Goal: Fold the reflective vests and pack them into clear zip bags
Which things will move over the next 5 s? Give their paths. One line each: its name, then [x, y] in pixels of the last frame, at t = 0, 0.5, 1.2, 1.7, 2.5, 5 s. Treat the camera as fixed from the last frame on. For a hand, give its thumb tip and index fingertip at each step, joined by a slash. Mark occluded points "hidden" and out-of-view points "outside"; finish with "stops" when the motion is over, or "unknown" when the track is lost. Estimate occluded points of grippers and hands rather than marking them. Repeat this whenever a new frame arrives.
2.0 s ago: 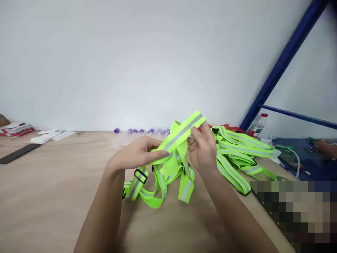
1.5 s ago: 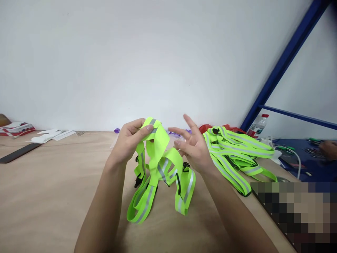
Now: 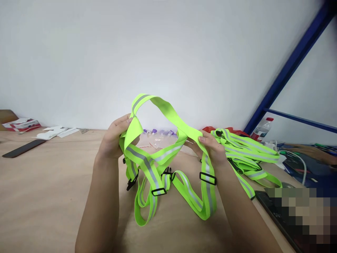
neon green reflective strap vest: [163, 156] [164, 157] [172, 161] [170, 160] [172, 160] hidden
left hand: [136, 118]/[131, 128] [139, 117]/[139, 125] [151, 153]/[145, 150] [146, 131]/[140, 133] [146, 128]/[147, 121] [168, 155]/[164, 155]
right hand: [196, 137]/[191, 136] [212, 125]/[191, 129] [196, 134]/[202, 128] [199, 129]/[201, 126] [209, 126]/[218, 127] unknown

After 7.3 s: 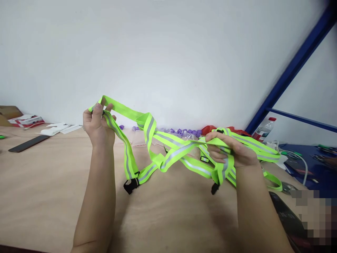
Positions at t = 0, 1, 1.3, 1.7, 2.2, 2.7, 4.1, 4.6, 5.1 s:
neon green reflective strap vest: [166, 153] [165, 153] [166, 160] [164, 169] [153, 177] [159, 166] [150, 163] [145, 158] [150, 162]
left hand: [100, 102]/[97, 109] [95, 99]/[104, 105] [108, 100]/[114, 106] [120, 105]/[125, 111] [140, 114]/[145, 120] [107, 104]/[117, 111] [130, 104]/[128, 107] [155, 117]/[148, 113] [149, 115]/[143, 113]
right hand: [234, 147]/[209, 141] [206, 136]/[212, 134] [198, 143]/[200, 137] [191, 166]/[185, 159] [159, 177]/[151, 159] [168, 157]/[167, 152] [154, 175]/[157, 173] unknown

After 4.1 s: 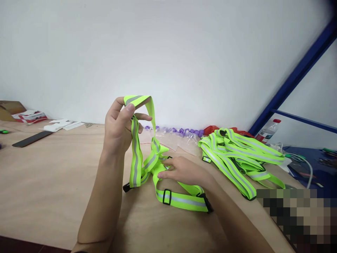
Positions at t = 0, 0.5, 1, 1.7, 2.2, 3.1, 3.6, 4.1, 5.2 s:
neon green reflective strap vest: [155, 162] [153, 157] [157, 160] [174, 163] [178, 165] [166, 145] [158, 152] [155, 162] [176, 147]
left hand: [137, 101]/[135, 104] [164, 115]/[155, 111] [157, 113]/[150, 111] [125, 106]/[124, 114] [137, 111]/[135, 115] [100, 96]/[94, 98] [99, 95]/[93, 95] [120, 96]/[122, 96] [97, 96]/[98, 101]

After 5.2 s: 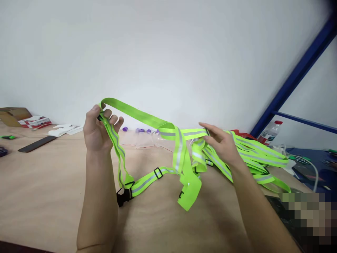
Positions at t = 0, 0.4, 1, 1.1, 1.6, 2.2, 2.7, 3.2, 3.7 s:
neon green reflective strap vest: [176, 151] [184, 138] [181, 155] [186, 161] outside [183, 219] [204, 225] [190, 203] [173, 199]
left hand: [100, 103]/[101, 108] [107, 105]/[98, 105] [93, 107]/[103, 105] [96, 111]/[98, 111] unknown
right hand: [201, 134]/[197, 123] [222, 111]/[222, 99] [249, 118]/[247, 121] [257, 120]/[248, 118] outside/[260, 174] [295, 201]/[294, 178] [295, 209]/[269, 169] [264, 158]/[254, 150] [231, 167]/[222, 155]

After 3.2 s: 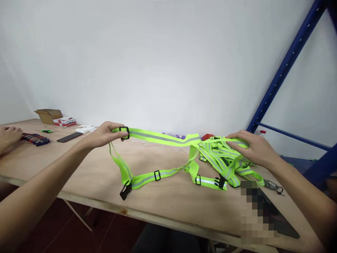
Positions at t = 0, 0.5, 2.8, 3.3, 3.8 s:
neon green reflective strap vest: [184, 160] [175, 157] [170, 165] [167, 168] [169, 169]
left hand: [129, 135]/[126, 138] [116, 110]/[121, 113] [152, 138]/[154, 135] [138, 163]/[139, 156] [134, 156]/[130, 160]
right hand: [227, 142]/[225, 140] [211, 150]/[207, 144] [221, 196]/[218, 192] [210, 206]/[211, 195] [223, 203]/[221, 193]

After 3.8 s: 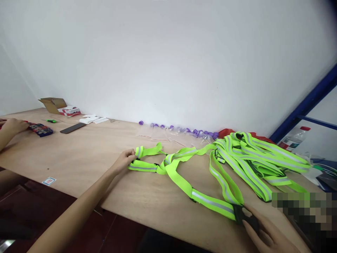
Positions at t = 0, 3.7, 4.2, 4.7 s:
neon green reflective strap vest: [179, 172] [166, 175] [164, 174] [166, 176]
left hand: [138, 155]/[133, 159] [102, 159]/[98, 153] [110, 150]/[107, 140] [102, 157]/[100, 151]
right hand: [250, 223]/[247, 208] [261, 205]/[265, 198] [197, 194]/[195, 182] [189, 192]/[181, 183]

